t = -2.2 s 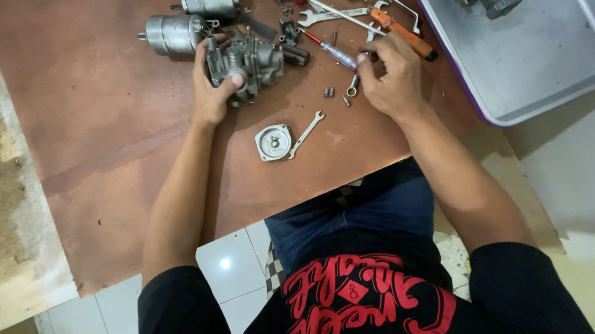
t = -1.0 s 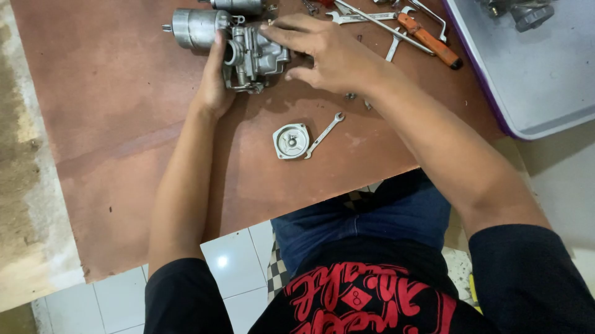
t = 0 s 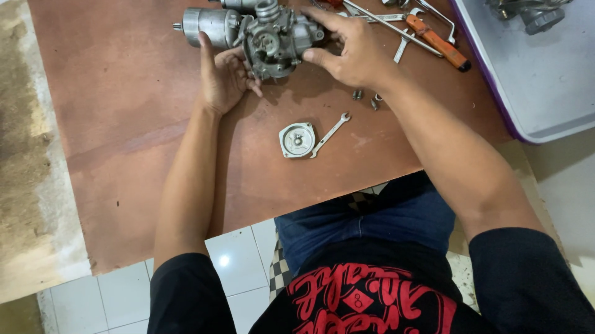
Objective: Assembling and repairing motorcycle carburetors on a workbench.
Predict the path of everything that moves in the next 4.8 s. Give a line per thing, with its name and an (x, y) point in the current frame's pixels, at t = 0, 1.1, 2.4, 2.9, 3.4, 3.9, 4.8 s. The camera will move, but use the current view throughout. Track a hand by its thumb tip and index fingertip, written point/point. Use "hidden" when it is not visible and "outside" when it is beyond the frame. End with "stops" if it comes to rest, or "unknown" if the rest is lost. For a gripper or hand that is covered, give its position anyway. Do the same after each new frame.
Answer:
silver carburetor body: (279, 42) (278, 45) (282, 71) (280, 75) (278, 75) (273, 85) (298, 87)
left hand: (194, 37)/(262, 53) (213, 48)/(262, 51) (251, 58)/(260, 58) (251, 54)/(252, 66) (248, 55)/(252, 63) (241, 67)/(251, 65) (279, 83)/(279, 71)
right hand: (305, 59)/(304, 11) (308, 58)/(302, 18) (309, 90)/(303, 55) (316, 88)/(302, 55) (348, 40)/(336, 23) (366, 12)/(358, 0) (267, 2)/outside

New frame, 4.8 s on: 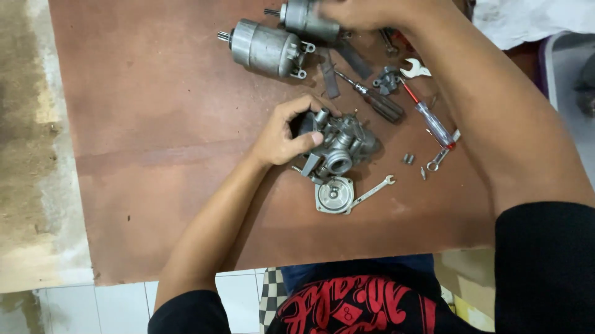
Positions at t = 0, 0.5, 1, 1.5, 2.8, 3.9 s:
large silver starter motor: (265, 49) (265, 49) (265, 49) (265, 49) (265, 49) (281, 29)
small grey starter motor: (310, 19) (289, 5) outside outside (285, 17) (292, 20)
right hand: (318, 28)/(335, 11) (296, 11)/(312, 15) (315, 19)/outside outside (284, 29)/outside (295, 20)/(280, 24)

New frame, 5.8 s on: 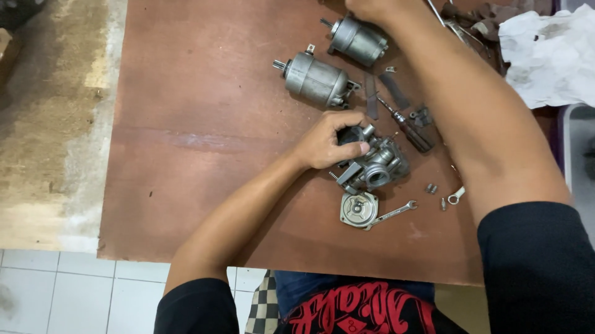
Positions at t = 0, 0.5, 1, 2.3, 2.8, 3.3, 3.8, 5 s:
silver carburetor body: (371, 162) (369, 158) (368, 156) (368, 157) (370, 157) (364, 153) (366, 152) (367, 149)
large dull grey carburetor: hidden outside outside outside (321, 6) (327, 10) (325, 25) (327, 34)
left hand: (365, 149)/(365, 136) (364, 146)/(365, 133) (363, 143)/(364, 131) (365, 144)/(366, 132) (367, 145)/(369, 131) (360, 139)/(361, 127) (362, 138)/(363, 128) (364, 135)/(364, 124)

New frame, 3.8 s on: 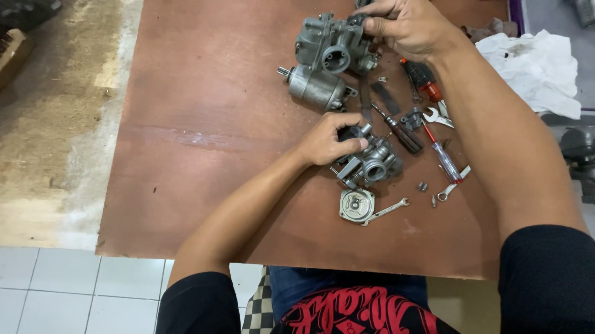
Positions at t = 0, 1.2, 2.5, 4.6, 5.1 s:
large dull grey carburetor: (331, 44) (334, 51) (346, 53) (322, 10) (322, 10)
right hand: (365, 25)/(354, 19) (368, 49)/(356, 30) (383, 54)/(370, 34) (394, 6)/(396, 10) (382, 37)/(400, 12)

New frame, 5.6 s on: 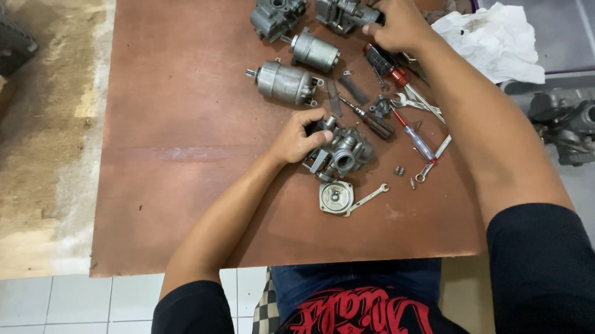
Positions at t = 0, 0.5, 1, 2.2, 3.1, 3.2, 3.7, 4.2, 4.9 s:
silver carburetor body: (338, 150) (339, 147) (339, 143) (340, 137) stops
small metal screw: (336, 193) (336, 193) (336, 193) (336, 193) (337, 187) (338, 186) (409, 154) (386, 162) (379, 167)
left hand: (330, 136)/(332, 130) (330, 133)/(326, 128) (324, 113)/(335, 114) (330, 121)/(329, 114) stops

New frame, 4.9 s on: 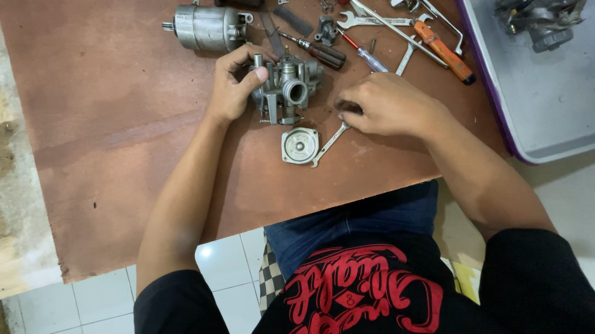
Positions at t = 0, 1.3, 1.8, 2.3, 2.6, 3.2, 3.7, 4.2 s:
silver carburetor body: (287, 88) (276, 94) (273, 99) (275, 95) (278, 93) stops
left hand: (266, 73)/(271, 65) (241, 80)/(247, 71) (234, 71)/(246, 70) (236, 69)/(256, 63) (235, 70)/(257, 60) (248, 77)/(256, 61) (246, 76)/(254, 62) (251, 77)/(259, 61)
right hand: (346, 114)/(340, 108) (309, 101)/(307, 67) (308, 106)/(313, 87) (311, 99)/(316, 87) (311, 99)/(319, 87) (320, 97)/(319, 87) (368, 74)/(380, 63) (385, 72)/(387, 57)

